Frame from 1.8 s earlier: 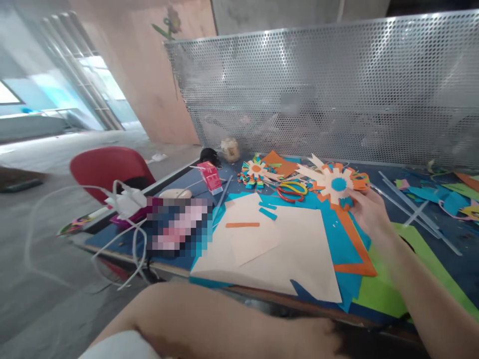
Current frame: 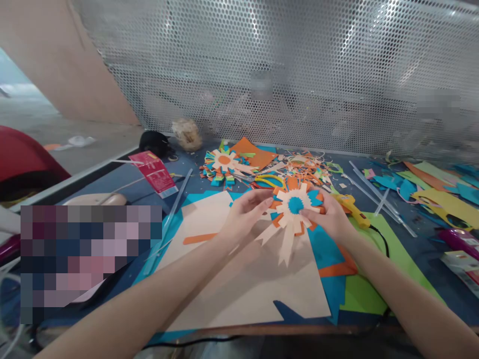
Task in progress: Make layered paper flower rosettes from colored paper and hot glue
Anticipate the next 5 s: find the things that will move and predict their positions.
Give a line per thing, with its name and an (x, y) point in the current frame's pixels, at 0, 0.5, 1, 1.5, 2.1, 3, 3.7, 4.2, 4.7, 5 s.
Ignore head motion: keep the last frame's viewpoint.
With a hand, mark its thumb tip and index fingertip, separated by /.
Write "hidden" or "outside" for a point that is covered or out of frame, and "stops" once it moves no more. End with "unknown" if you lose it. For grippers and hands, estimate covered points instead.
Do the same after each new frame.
cream and orange paper rosette with blue center: (295, 205) (293, 209) (292, 210) (291, 210) (291, 210) (292, 209) (297, 204) (291, 216) (291, 220) (291, 220)
yellow hot glue gun: (352, 208) (352, 208) (352, 208) (352, 208) (352, 208) (352, 208) (352, 208) (352, 208) (335, 199) (336, 199)
blue paper strip: (241, 217) (241, 217) (241, 217) (241, 217) (241, 217) (241, 217) (241, 217) (245, 217) (247, 205) (248, 197)
left hand: (275, 199)/(273, 195) (276, 204)/(273, 203) (275, 206)/(271, 205) (276, 207)/(271, 205) (278, 209)/(272, 203) (271, 201)/(270, 198) (250, 179)/(250, 182) (250, 220)/(257, 219) (242, 204)/(254, 201) (253, 203)/(261, 187)
right hand: (299, 211)/(304, 191) (296, 216)/(301, 196) (296, 216)/(302, 196) (296, 215)/(300, 197) (296, 215)/(300, 197) (297, 213)/(302, 195) (303, 206)/(308, 198) (300, 213)/(299, 198) (336, 204)/(351, 203) (339, 203)/(350, 202)

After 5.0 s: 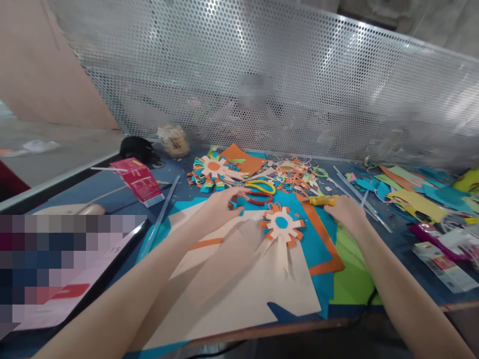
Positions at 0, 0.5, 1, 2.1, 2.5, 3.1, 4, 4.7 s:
yellow hot glue gun: (323, 201) (321, 180) (295, 196) (295, 193) (297, 193) (322, 192) (329, 202) (329, 202)
blue paper strip: (239, 202) (253, 205) (257, 214) (256, 212) (256, 210) (253, 208) (251, 200) (250, 199)
left hand: (245, 208)/(252, 192) (264, 214)/(252, 208) (272, 225)/(264, 207) (272, 224)/(263, 205) (271, 222)/(265, 204) (261, 214)/(255, 196) (252, 202)/(251, 201) (256, 202)/(260, 194)
right hand: (325, 205)/(335, 203) (314, 190)/(331, 183) (298, 207)/(307, 197) (302, 206)/(307, 197) (303, 204)/(308, 198) (320, 196)/(328, 194) (287, 229)/(296, 223) (291, 216)/(299, 200)

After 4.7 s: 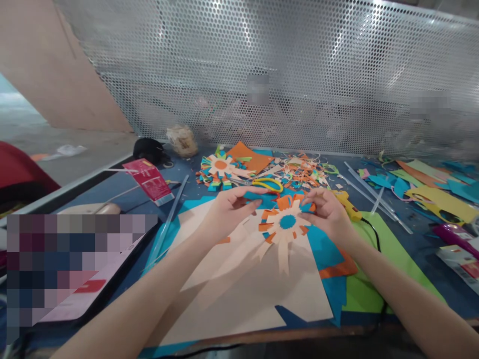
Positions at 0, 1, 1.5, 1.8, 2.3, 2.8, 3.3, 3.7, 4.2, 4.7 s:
cream and orange paper rosette with blue center: (287, 221) (287, 224) (288, 224) (286, 223) (286, 222) (285, 221) (288, 210) (288, 223) stops
blue paper strip: (256, 197) (260, 203) (261, 203) (260, 204) (261, 204) (261, 202) (266, 199) (263, 252) (260, 240) (259, 240)
left hand: (263, 202)/(267, 193) (270, 210)/(271, 204) (271, 208)/(270, 205) (274, 206)/(270, 205) (278, 219)/(274, 201) (277, 217)/(272, 199) (267, 198)/(269, 192) (271, 208)/(267, 210) (277, 233)/(280, 217) (279, 237)/(282, 224)
right hand: (299, 215)/(308, 199) (299, 216)/(308, 204) (299, 216)/(309, 203) (299, 215)/(308, 204) (299, 214)/(308, 203) (299, 215)/(308, 205) (309, 210)/(311, 205) (312, 233)/(302, 241) (310, 240)/(302, 245) (306, 242)/(299, 248)

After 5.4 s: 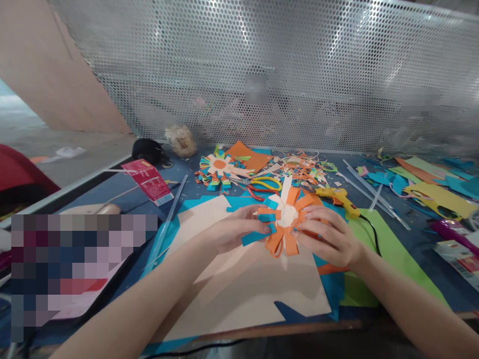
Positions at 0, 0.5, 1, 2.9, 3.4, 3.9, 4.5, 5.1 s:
cream and orange paper rosette with blue center: (287, 215) (285, 216) hidden (294, 232) (286, 206) (286, 206) stops
blue paper strip: (256, 236) (256, 239) hidden (331, 257) (315, 215) (314, 216) (318, 205) (316, 206)
left hand: (273, 230)/(275, 215) (276, 234)/(280, 216) (261, 194)/(255, 176) (284, 235)/(289, 233) (279, 212)/(279, 209) (278, 220)/(283, 208) (273, 224)/(287, 209) (272, 222)/(284, 215)
right hand: (304, 235)/(297, 241) (302, 237)/(296, 243) (317, 194)/(311, 192) (311, 218)/(302, 199) (294, 230)/(283, 223) (290, 226)/(279, 223) (303, 212)/(296, 213) (300, 212)/(290, 211)

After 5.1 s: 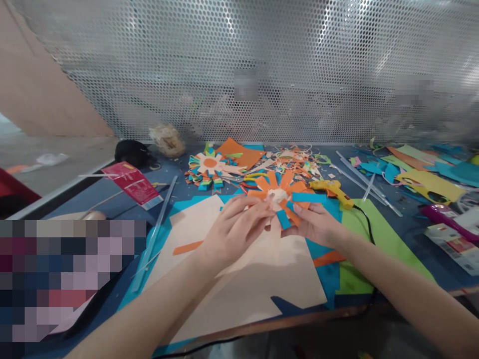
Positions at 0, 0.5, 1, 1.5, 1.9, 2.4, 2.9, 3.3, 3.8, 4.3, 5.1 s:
cream and orange paper rosette with blue center: (278, 197) (278, 194) (286, 185) (273, 199) (270, 202) (273, 200) (273, 203) (278, 195) (272, 200) stops
blue paper strip: (308, 199) (310, 197) (316, 195) (305, 212) (302, 212) (304, 210) (301, 212) (308, 208) (303, 215) (300, 214) (305, 212)
left hand: (264, 219)/(276, 211) (276, 240)/(289, 242) (294, 268)/(297, 267) (269, 220)/(278, 205) (271, 230)/(285, 224) (268, 220)/(283, 207) (269, 229)/(288, 223) (272, 225)/(276, 196) (264, 220)/(283, 212) (271, 231)/(286, 230) (272, 226)/(277, 215)
right hand: (292, 206)/(282, 206) (291, 203)/(284, 208) (295, 198)/(288, 199) (285, 228)/(265, 215) (286, 232)/(266, 219) (288, 230)/(270, 217) (284, 232)/(268, 225) (288, 223)/(275, 214) (285, 233)/(264, 220) (283, 232)/(259, 224) (288, 231)/(272, 225)

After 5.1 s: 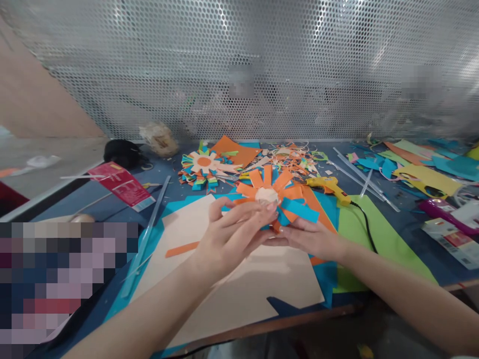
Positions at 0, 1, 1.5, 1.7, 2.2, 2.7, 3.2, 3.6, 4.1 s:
cream and orange paper rosette with blue center: (267, 197) (266, 200) (267, 198) (267, 197) (268, 195) (264, 203) (262, 207) (260, 204) (266, 194)
blue paper strip: (300, 210) (298, 212) (299, 212) (299, 213) (300, 213) (296, 222) (292, 225) (291, 214) (300, 202)
left hand: (267, 225)/(271, 214) (254, 221)/(274, 211) (275, 240)/(311, 244) (272, 244)/(307, 248) (266, 226)/(272, 229) (254, 216)/(269, 205) (256, 219)/(268, 208) (254, 211)/(242, 175) (265, 239)/(263, 217)

